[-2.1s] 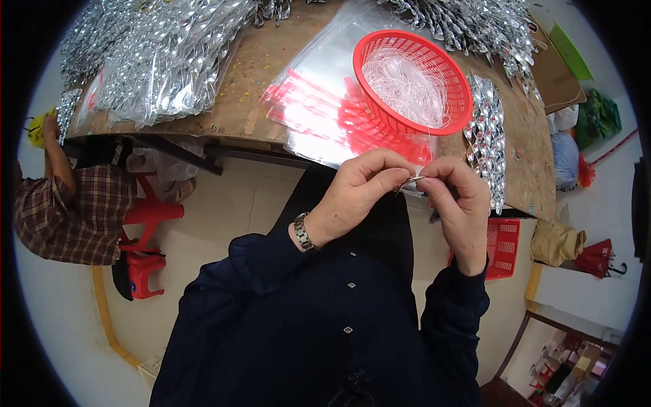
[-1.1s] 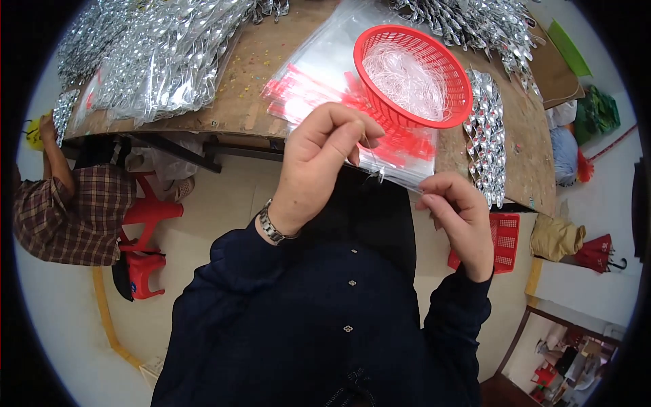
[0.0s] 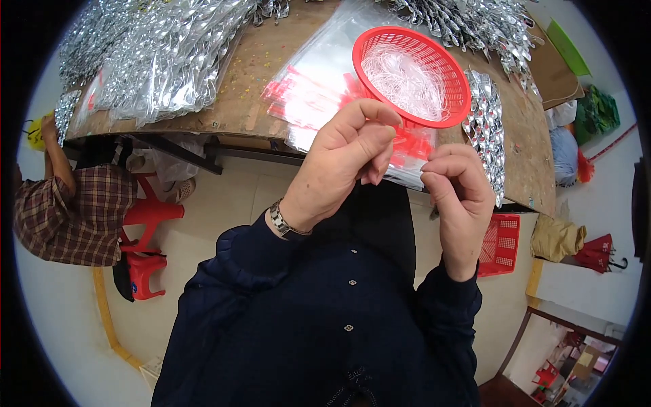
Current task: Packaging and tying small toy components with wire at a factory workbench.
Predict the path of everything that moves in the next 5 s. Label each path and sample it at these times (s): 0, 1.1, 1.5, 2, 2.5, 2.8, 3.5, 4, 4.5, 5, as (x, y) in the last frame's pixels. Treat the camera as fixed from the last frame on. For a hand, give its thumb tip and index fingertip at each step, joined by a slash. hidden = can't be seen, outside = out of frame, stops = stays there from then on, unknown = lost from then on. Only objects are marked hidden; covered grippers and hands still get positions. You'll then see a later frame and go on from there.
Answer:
thin white string: (405, 171) (414, 163) (412, 159) (410, 163) (421, 156) (427, 156) (428, 155) (430, 158) stops
left hand: (384, 127)/(396, 121) (405, 168)/(411, 164) (401, 163)/(406, 164) (399, 169)/(402, 167) (406, 154)/(416, 147) (415, 154)/(426, 159) (417, 158)/(417, 162) (416, 163)/(418, 163) stops
right hand: (433, 171)/(431, 171) (425, 164)/(421, 159) (420, 167)/(418, 156) (418, 169)/(415, 161) (430, 160)/(430, 153) (435, 157)/(433, 150) (459, 144)/(437, 140) (440, 157)/(435, 139) (442, 155)/(444, 153) (436, 163)/(436, 144)

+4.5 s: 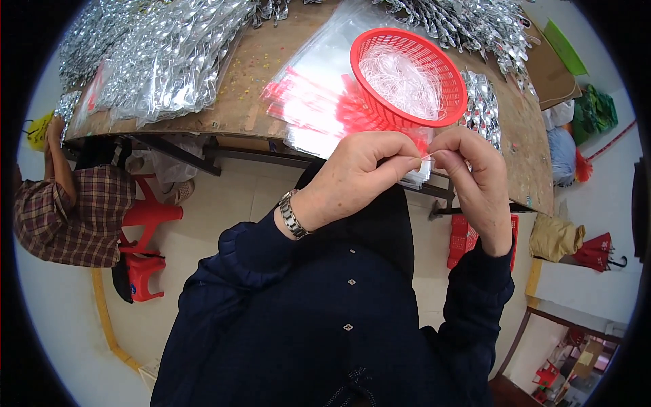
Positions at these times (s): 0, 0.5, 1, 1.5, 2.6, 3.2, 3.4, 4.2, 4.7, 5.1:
thin white string: (426, 157) (424, 160) (423, 162) (436, 161) hidden hidden hidden (414, 175) stops
left hand: (412, 165)/(415, 165) (412, 165)/(414, 165) (409, 160)/(413, 162) (406, 160)/(411, 161) (409, 170)/(416, 174) (408, 177)/(413, 187) (410, 182)/(413, 193) (408, 176)/(411, 185) (406, 177)/(412, 183) (403, 177)/(405, 173)
right hand: (439, 154)/(441, 152) (433, 161)/(433, 143) (439, 167)/(437, 170) (447, 171)/(445, 175) (416, 191)/(417, 187) (424, 177)/(423, 176) (424, 177)/(425, 175) (422, 181)/(425, 176) stops

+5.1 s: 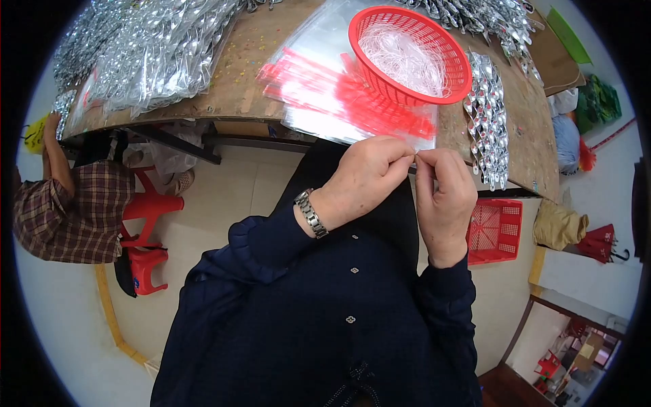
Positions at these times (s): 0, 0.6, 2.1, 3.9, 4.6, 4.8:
silver twisted spiral strip: hidden hidden hidden (422, 177) (481, 136) (475, 129)
thin white string: (417, 154) (417, 154) (440, 162) hidden hidden hidden
left hand: (408, 158)/(409, 154) (410, 156)/(414, 164) (409, 165)/(411, 171) (470, 98)/(481, 77) (398, 133)/(414, 131) (395, 133)/(410, 131)
right hand: (424, 162)/(427, 159) (425, 159)/(427, 156) (486, 153)/(476, 156) (411, 193)/(411, 189) (499, 108)/(501, 113) (487, 95)/(493, 100)

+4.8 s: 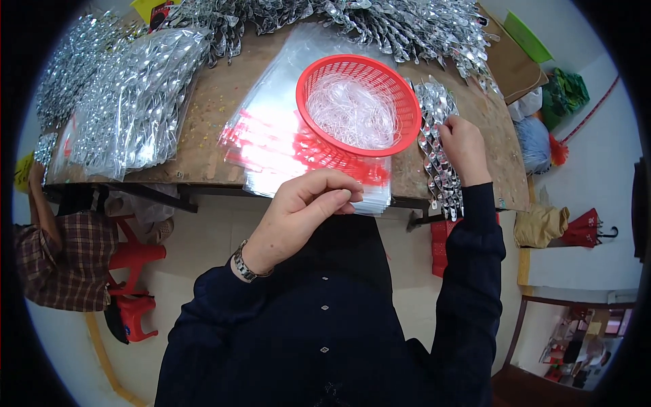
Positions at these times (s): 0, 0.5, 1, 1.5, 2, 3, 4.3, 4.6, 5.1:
silver twisted spiral strip: hidden hidden hidden hidden hidden (235, 41) (229, 204) (300, 209) (302, 214)
left hand: (343, 194)/(358, 188) (275, 111)/(281, 104) (243, 55)/(240, 54) (237, 49)/(238, 50) (237, 53)/(235, 56) (229, 57)/(226, 59) (171, 95)/(229, 77) (312, 147)/(326, 147) (316, 162)/(331, 161)
right hand: (442, 125)/(449, 129) (446, 136)/(452, 138) (400, 211)/(403, 206) (382, 230)/(383, 226) (376, 237)/(377, 231) (362, 241)/(364, 235) (384, 121)/(385, 115) (368, 108)/(367, 101) (363, 106)/(365, 101)

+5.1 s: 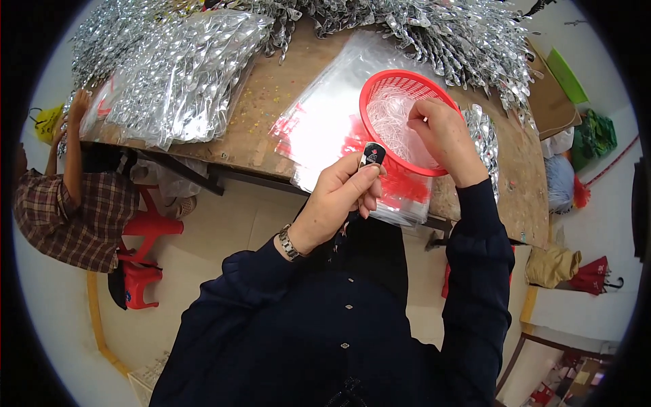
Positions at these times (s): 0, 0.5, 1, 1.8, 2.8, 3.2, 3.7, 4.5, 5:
silver twisted spiral strip: (347, 216) (342, 204) (347, 199) (352, 207) (370, 226) (372, 229) (385, 219) (393, 212) (407, 202)
thin white string: hidden (417, 124) (415, 131) (418, 156) (454, 201) (437, 204) (426, 200) stops
left hand: (369, 168)/(382, 170) (364, 147)/(375, 147) (389, 137)/(395, 132) (403, 152)/(403, 155) (406, 179)/(419, 185) (398, 184)/(417, 177) (404, 201)/(416, 190) (405, 207)/(414, 196) (407, 212)/(417, 196)
right hand: (416, 122)/(418, 119) (432, 115)/(432, 118) (436, 116)/(434, 120) (445, 160)/(433, 149) (478, 199)/(476, 198) (451, 210)/(451, 204) (434, 209)/(438, 210) (433, 210)/(434, 214) (432, 207)/(433, 213)

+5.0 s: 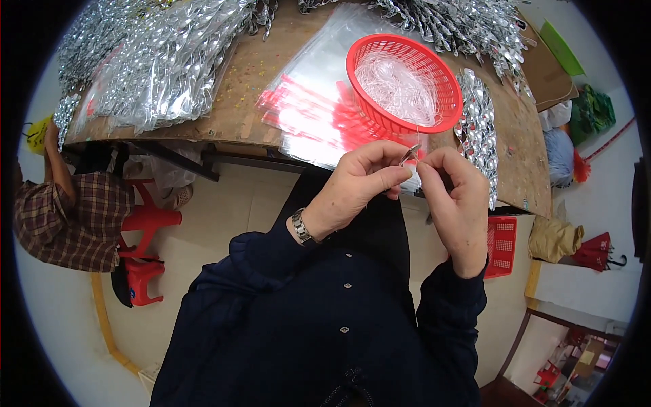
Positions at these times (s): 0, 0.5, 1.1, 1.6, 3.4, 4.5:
silver twisted spiral strip: (401, 163) (401, 162) (408, 164) (416, 165) (376, 185) (366, 179)
thin white string: (416, 159) (417, 158) (416, 151) (420, 153) (396, 196) (401, 201)
left hand: (401, 173)/(411, 156) (403, 173)/(410, 154) (406, 179)/(414, 160) (412, 182)/(421, 166) (373, 154)/(378, 159) (362, 128)/(372, 135)
right hand: (428, 166)/(430, 173) (429, 168)/(431, 175) (426, 165)/(429, 170) (431, 159)/(434, 154) (416, 217)/(415, 215) (440, 225)/(439, 213)

